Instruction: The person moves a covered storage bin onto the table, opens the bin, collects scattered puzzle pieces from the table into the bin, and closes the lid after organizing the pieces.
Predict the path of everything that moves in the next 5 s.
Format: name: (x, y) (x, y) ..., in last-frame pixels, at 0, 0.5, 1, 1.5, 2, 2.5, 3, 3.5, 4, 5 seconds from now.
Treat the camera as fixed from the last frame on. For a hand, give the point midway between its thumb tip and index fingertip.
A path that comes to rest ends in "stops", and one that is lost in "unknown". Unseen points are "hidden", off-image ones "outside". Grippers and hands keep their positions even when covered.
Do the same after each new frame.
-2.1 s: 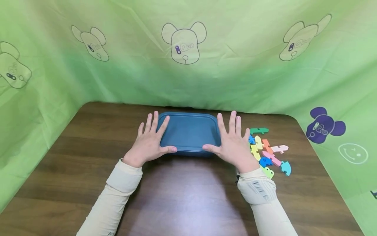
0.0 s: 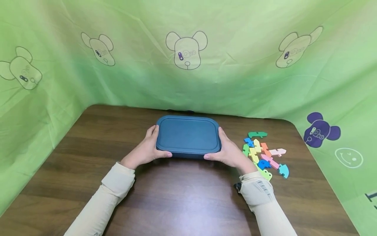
blue plastic lid: (188, 135) (189, 135) (189, 133) (187, 129) (178, 127) (168, 125) (154, 123) (142, 122) (126, 119) (109, 125)
left hand: (175, 138) (176, 138) (175, 136) (172, 132) (164, 130) (154, 129) (140, 127) (126, 126) (109, 125) (94, 130)

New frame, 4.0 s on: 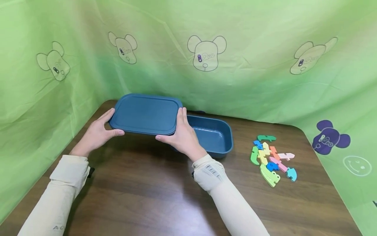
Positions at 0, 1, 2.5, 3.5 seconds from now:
blue plastic lid: (147, 114) (129, 119) (129, 129) (135, 130)
left hand: (129, 119) (114, 123) (119, 133) (137, 119)
right hand: (178, 121) (159, 125) (154, 134) (161, 120)

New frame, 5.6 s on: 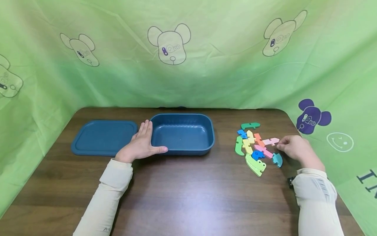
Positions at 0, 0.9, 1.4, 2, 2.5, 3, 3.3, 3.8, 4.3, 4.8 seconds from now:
light pink puzzle piece: (271, 142) (271, 142) (271, 136) (260, 128) (241, 124) (220, 124) (209, 121) (195, 120) (181, 116) (167, 114)
right hand: (288, 145) (286, 146) (284, 139) (275, 131) (256, 128) (236, 125) (227, 123) (212, 120) (198, 117) (184, 114)

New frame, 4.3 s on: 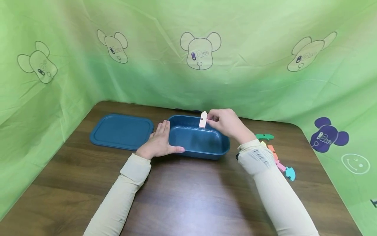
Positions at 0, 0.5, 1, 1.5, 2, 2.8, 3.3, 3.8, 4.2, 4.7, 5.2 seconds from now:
light pink puzzle piece: (203, 119) (189, 116) (183, 119) (176, 125) (176, 132) stops
right hand: (217, 122) (203, 117) (196, 119) (189, 126) (188, 132) (193, 120) (218, 114) (253, 122) (274, 132) (280, 141) (277, 140)

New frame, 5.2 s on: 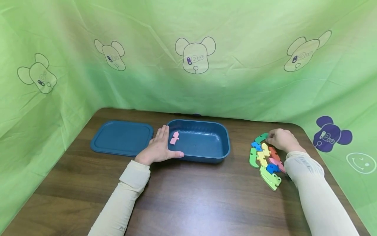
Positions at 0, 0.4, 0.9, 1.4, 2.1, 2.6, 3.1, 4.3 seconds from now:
dark green puzzle piece: (262, 137) (259, 137) (256, 131) (247, 126) (237, 124) (227, 124) (216, 124) (186, 129)
right hand: (277, 141) (274, 138) (269, 131) (261, 125) (252, 124) (243, 123) (234, 123) (202, 127)

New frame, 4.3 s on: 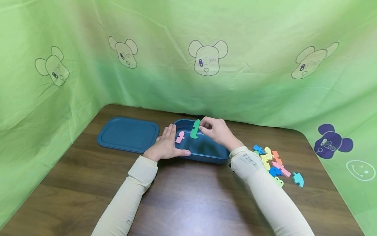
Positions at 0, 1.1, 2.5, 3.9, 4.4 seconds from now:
dark green puzzle piece: (195, 128) (192, 131) (190, 134) (188, 141) (188, 141)
right hand: (210, 128) (207, 130) (204, 132) (206, 133) (218, 127)

